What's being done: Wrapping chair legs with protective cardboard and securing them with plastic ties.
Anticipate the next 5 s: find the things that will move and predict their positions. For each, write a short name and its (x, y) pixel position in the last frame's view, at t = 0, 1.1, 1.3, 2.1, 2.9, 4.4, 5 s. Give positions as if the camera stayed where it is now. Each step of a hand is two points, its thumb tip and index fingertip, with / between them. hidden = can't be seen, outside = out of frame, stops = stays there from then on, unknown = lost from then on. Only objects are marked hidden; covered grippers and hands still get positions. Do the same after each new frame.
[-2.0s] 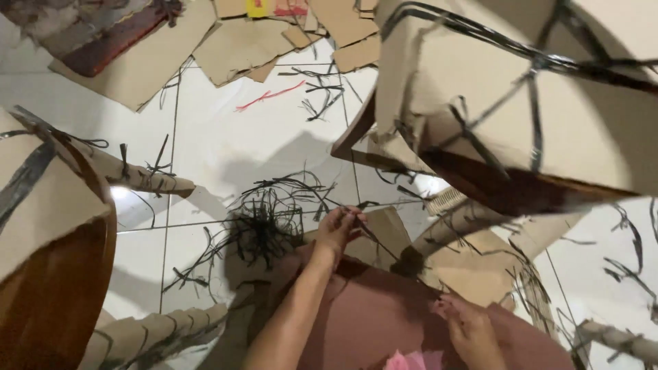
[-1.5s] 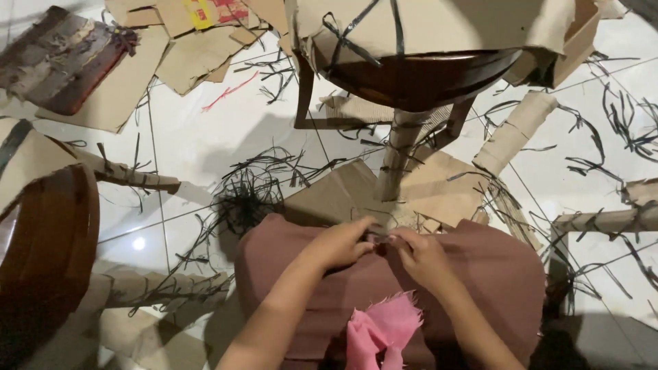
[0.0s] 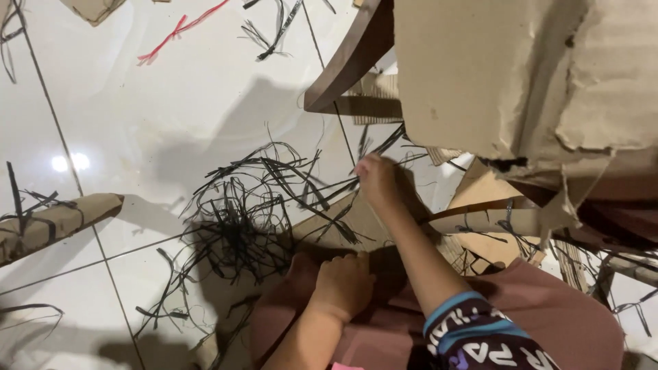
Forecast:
black plastic tie strand: (378, 150) (351, 162) (366, 183) (381, 230) (435, 229) (444, 207) (434, 235)
left hand: (370, 276)/(358, 263) (368, 268)/(357, 262) (369, 266)/(358, 263) (354, 182)/(354, 178) (401, 244)/(390, 220) (420, 241)/(422, 230) (432, 241)/(453, 242)
right hand: (370, 163)/(365, 167) (356, 178)/(356, 175) (375, 201)/(376, 194) (421, 249)/(415, 254) (490, 242)/(480, 241) (451, 215)/(453, 216) (431, 252)/(423, 247)

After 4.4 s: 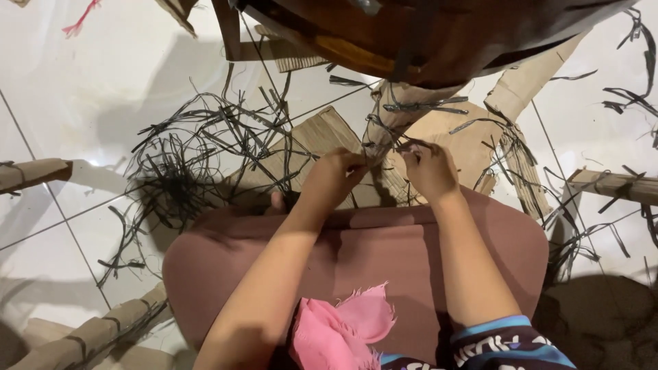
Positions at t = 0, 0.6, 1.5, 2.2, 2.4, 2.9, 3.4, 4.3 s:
black plastic tie strand: (389, 142) (377, 166) (370, 153) (373, 163) (373, 162) (374, 145) (364, 150) (372, 149)
left hand: (363, 172)/(366, 163) (373, 170)/(389, 167) (371, 160)/(368, 158) (370, 168)/(373, 168) (348, 156)/(358, 159) (337, 141)/(343, 142) (325, 126)/(335, 136) (367, 163)/(364, 147)
right hand: (402, 150)/(405, 152) (379, 184)/(374, 181) (374, 169)/(372, 170) (378, 178)/(379, 171) (384, 171)/(383, 166) (399, 151)/(397, 152) (382, 171)/(378, 166) (385, 170)/(383, 164)

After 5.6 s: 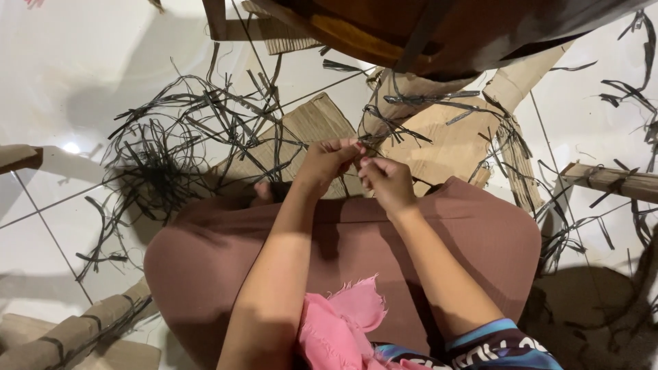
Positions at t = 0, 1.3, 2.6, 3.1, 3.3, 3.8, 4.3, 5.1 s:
black plastic tie strand: hidden hidden hidden hidden hidden hidden (289, 149) (327, 155)
left hand: (361, 146)/(360, 147) (354, 150)/(355, 147) (358, 151)/(355, 148) (352, 146)/(353, 149) (342, 137)/(346, 142) (314, 153)/(303, 133) (262, 135)/(273, 134) (296, 136)/(300, 120)
right hand: (362, 167)/(357, 167) (362, 149)/(357, 143) (361, 147)/(362, 146) (365, 151)/(366, 148) (373, 152)/(375, 147) (344, 186)/(346, 183) (308, 166)/(308, 159) (355, 172)/(361, 165)

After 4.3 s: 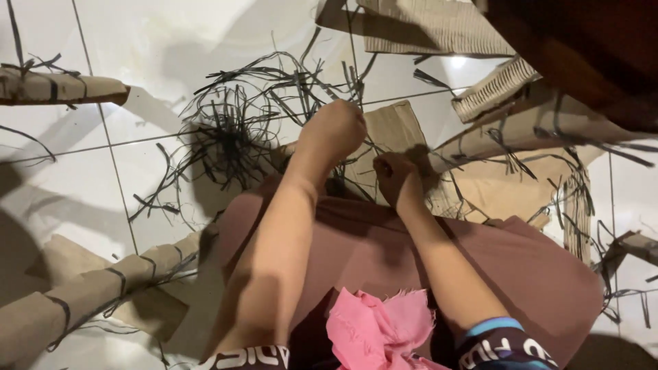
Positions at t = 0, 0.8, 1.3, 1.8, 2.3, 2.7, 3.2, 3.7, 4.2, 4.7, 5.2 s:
black plastic tie strand: (366, 146) (401, 162) (442, 165) (447, 155) (446, 149) (446, 145) (462, 125) (476, 129) (485, 126) (471, 124) (439, 131)
left hand: (353, 127)/(361, 128) (381, 135)/(386, 121) (449, 167)/(446, 132) (466, 152)/(458, 120) (468, 150)/(458, 114) (456, 150)/(454, 118) (419, 140)/(414, 105) (410, 151)/(413, 122) (409, 151)/(412, 123) (444, 122)/(453, 78) (413, 128)/(421, 122)
right hand: (374, 167)/(375, 160) (421, 185)/(427, 180) (452, 155)/(448, 152) (445, 149)/(441, 147) (434, 144)/(436, 142) (433, 148)/(441, 148) (502, 175)/(515, 168) (532, 140)/(518, 135) (548, 117)/(551, 121) (524, 126)/(522, 126) (467, 135)/(467, 133)

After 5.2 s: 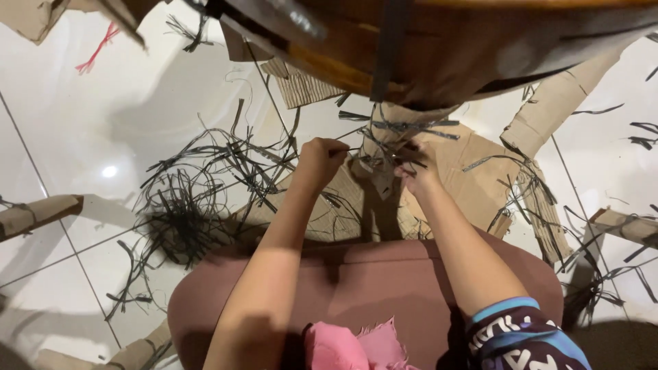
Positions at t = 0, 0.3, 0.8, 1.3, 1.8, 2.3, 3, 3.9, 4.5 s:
black plastic tie strand: (374, 152) (375, 158) (377, 177) (374, 175) (373, 169) (367, 166) (373, 162) stops
left hand: (346, 156)/(351, 150) (343, 182)/(344, 177) (370, 185)/(368, 183) (370, 178)/(363, 173) (361, 184)/(367, 176) (349, 168)/(349, 166) (342, 161)/(342, 163) (358, 170)/(362, 165) (360, 164)/(360, 161)
right hand: (405, 149)/(405, 146) (397, 163)/(398, 164) (381, 186)/(379, 183) (378, 195)/(378, 187) (371, 185)/(375, 174) (368, 195)/(369, 193) (398, 177)/(399, 186) (384, 199)/(386, 203) (380, 200)/(382, 215)

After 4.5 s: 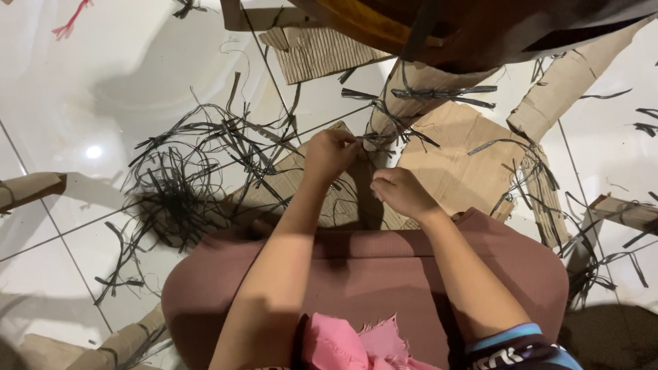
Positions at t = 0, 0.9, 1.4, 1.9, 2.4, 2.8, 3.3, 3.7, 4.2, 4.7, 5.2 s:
left hand: (356, 145)/(356, 142) (359, 155)/(360, 150) (361, 154)/(361, 152) (361, 156)/(357, 152) (358, 161)/(358, 154) (359, 155)/(356, 154) (359, 156)/(355, 153) (354, 154)/(354, 149) (354, 160)/(357, 153) (353, 158)/(358, 149) (360, 150)/(359, 141)
right hand: (377, 183)/(378, 198) (374, 188)/(373, 199) (359, 192)/(361, 203) (372, 164)/(368, 161) (364, 160)/(363, 156) (366, 165)/(371, 156) (367, 154)/(371, 145) (368, 155)/(377, 153) (368, 157)/(377, 154) (366, 165)/(368, 159) (374, 179)/(364, 177)

